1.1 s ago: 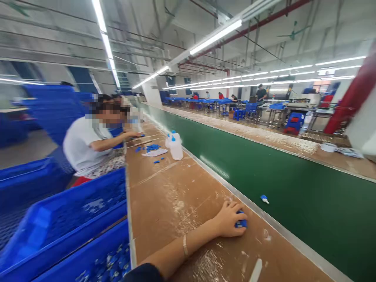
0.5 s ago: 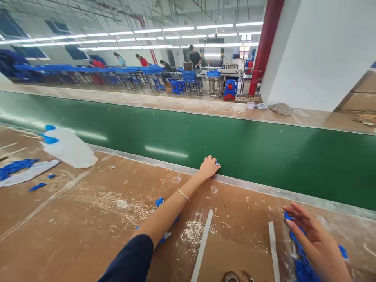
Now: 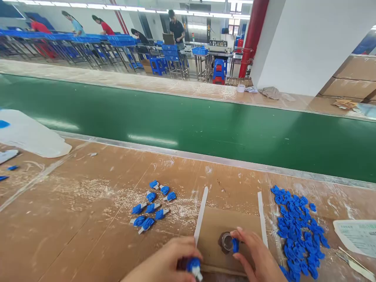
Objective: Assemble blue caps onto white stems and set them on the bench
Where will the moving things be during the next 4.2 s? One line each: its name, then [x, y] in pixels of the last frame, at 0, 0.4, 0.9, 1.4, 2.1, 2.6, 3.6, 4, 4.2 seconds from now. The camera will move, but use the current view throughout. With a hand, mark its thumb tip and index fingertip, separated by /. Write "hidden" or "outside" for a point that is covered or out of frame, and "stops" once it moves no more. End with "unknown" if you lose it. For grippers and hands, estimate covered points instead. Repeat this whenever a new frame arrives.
white stem with blue body: [194, 268] [202, 270] [214, 274] [209, 273] [200, 200] [196, 191] stops
white stem with blue body: [171, 197] [171, 197] [171, 197] [171, 197] [171, 197] [171, 196] [210, 242] [213, 243] [213, 242]
small blue cap: [236, 245] [227, 245] [237, 260] [225, 269] hidden hidden hidden hidden hidden
right hand: [243, 252]/[237, 230] [235, 250]/[224, 234] [246, 268]/[245, 235] outside/[226, 274] [286, 243]/[279, 233] [277, 241]/[272, 232] [282, 263]/[268, 254] [237, 254]/[225, 238] [235, 249]/[223, 235]

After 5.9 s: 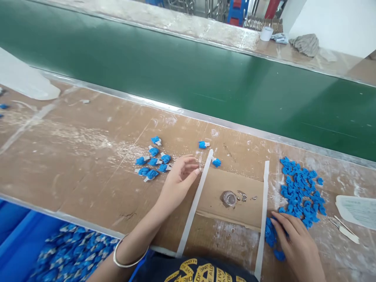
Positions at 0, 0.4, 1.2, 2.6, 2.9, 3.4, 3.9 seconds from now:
white stem with blue body: [156, 141] [157, 141] hidden [219, 222] [212, 189] [201, 162] [198, 146]
small blue cap: hidden hidden [237, 206] [221, 221] hidden hidden hidden
left hand: [196, 168]/[195, 161] [161, 143]/[159, 137] [199, 189]/[208, 185] [223, 227]/[216, 213] [216, 195]/[212, 186] [200, 165]/[201, 158] [164, 161]/[168, 157]
right hand: [277, 228]/[270, 216] [280, 232]/[270, 214] [244, 213]/[240, 197] [219, 262]/[220, 224] [271, 218]/[269, 208] [280, 209]/[276, 202] [283, 220]/[274, 213]

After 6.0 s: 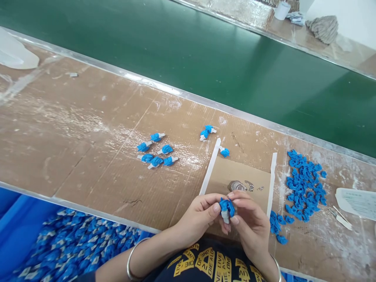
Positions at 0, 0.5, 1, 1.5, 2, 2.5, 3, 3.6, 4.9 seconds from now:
white stem with blue body: [225, 208] [227, 208] [221, 173] [177, 142] [177, 143] [177, 143] [177, 143] [177, 143] [181, 147]
white stem with blue body: [166, 149] [166, 149] [166, 149] [165, 150] [165, 151] [177, 159] [232, 208] [235, 211] [189, 133]
small blue cap: hidden hidden hidden hidden hidden [238, 192] [246, 209] hidden hidden
left hand: [221, 207]/[232, 207] [226, 203]/[233, 206] [226, 176]/[223, 173] [176, 159]/[179, 149] [170, 151]/[170, 149] [181, 162]/[183, 158] [234, 210]/[234, 198] [237, 211]/[234, 202] [182, 150]/[185, 146]
right hand: [235, 216]/[235, 206] [235, 216]/[228, 208] [283, 193]/[283, 184] [290, 187]/[290, 186] [291, 188]/[289, 185] [242, 197]/[236, 187] [250, 216]/[252, 201] [243, 230]/[238, 206] [288, 195]/[285, 189]

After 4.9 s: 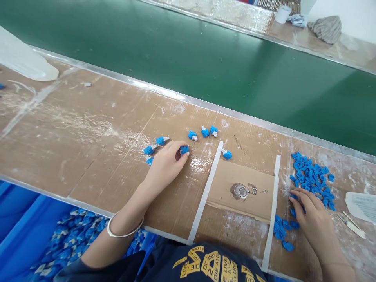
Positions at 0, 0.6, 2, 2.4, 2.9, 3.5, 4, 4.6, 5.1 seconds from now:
white stem with blue body: [184, 150] [209, 138] stops
white stem with blue body: [161, 141] hidden [223, 206] [227, 213] [226, 214] [170, 188] [183, 186] [198, 184] [198, 184]
white stem with blue body: [170, 165] [170, 165] [170, 165] [170, 165] [170, 165] [170, 165] [170, 165] [175, 168] [178, 170]
small blue cap: hidden hidden [245, 212] [234, 213] hidden hidden hidden hidden hidden
left hand: [186, 153]/[188, 149] [172, 148]/[175, 138] [221, 211]/[232, 209] [221, 204]/[231, 220] [222, 204]/[230, 221] [178, 183]/[177, 177] [199, 175]/[199, 172] [173, 168]/[184, 163] [178, 172]/[179, 168]
right hand: [293, 198]/[290, 193] [290, 202]/[290, 197] [249, 220]/[249, 205] [235, 221]/[235, 211] [232, 228]/[228, 211] [322, 201]/[318, 196] [297, 184]/[294, 179] [303, 194]/[301, 189] [303, 193]/[295, 183]

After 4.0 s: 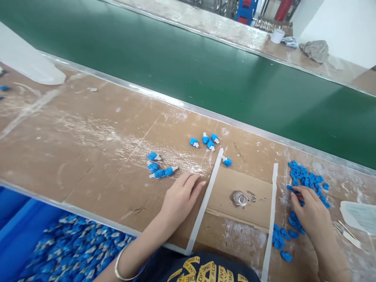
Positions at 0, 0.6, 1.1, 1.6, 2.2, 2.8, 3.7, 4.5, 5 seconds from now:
white stem with blue body: [183, 193] [198, 192] stops
white stem with blue body: [170, 171] [175, 174] [178, 177] [182, 176] [229, 216] [233, 217] [207, 171] stops
white stem with blue body: [153, 157] [153, 157] [153, 157] [153, 157] [153, 157] [153, 157] [153, 157] [157, 160] [193, 198]
small blue cap: hidden hidden hidden [246, 203] [245, 217] [237, 220] hidden hidden hidden
left hand: [200, 182]/[200, 179] [174, 174]/[185, 169] [179, 179]/[179, 174] [186, 178]/[181, 170] [231, 223]/[227, 192] [236, 223]/[229, 195] [187, 176]/[190, 168] [163, 159]/[161, 159] [193, 187]/[195, 190]
right hand: [294, 192]/[291, 187] [300, 202]/[298, 197] [300, 201]/[292, 191] [253, 206]/[240, 196] [249, 226]/[242, 208] [239, 230]/[234, 210] [289, 189]/[285, 184] [296, 179]/[292, 176] [291, 201]/[280, 194]

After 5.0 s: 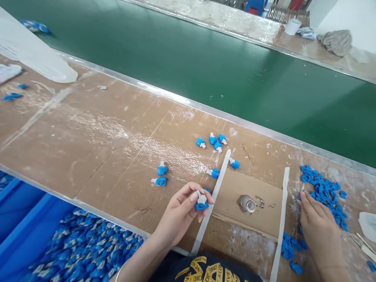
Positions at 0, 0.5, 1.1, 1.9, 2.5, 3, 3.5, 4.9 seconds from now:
white stem with blue body: [201, 203] [211, 219] [219, 226] [229, 232] [236, 225] [208, 198] [199, 188] [199, 188]
white stem with blue body: [162, 168] [162, 168] [162, 168] [162, 168] [162, 168] [162, 168] [162, 168] [214, 236]
small blue cap: hidden [288, 204] [251, 217] [236, 233] hidden hidden hidden hidden
left hand: [200, 192]/[202, 194] [212, 222]/[216, 204] [218, 234]/[219, 234] [234, 250]/[226, 227] [242, 237]/[234, 224] [211, 201]/[213, 196] [181, 183]/[188, 175] [223, 276]/[215, 231]
right hand: [303, 209]/[291, 200] [290, 213]/[289, 196] [254, 224]/[252, 207] [239, 241]/[236, 232] [241, 266]/[236, 229] [310, 167]/[303, 166] [300, 181]/[300, 172] [241, 255]/[242, 240]

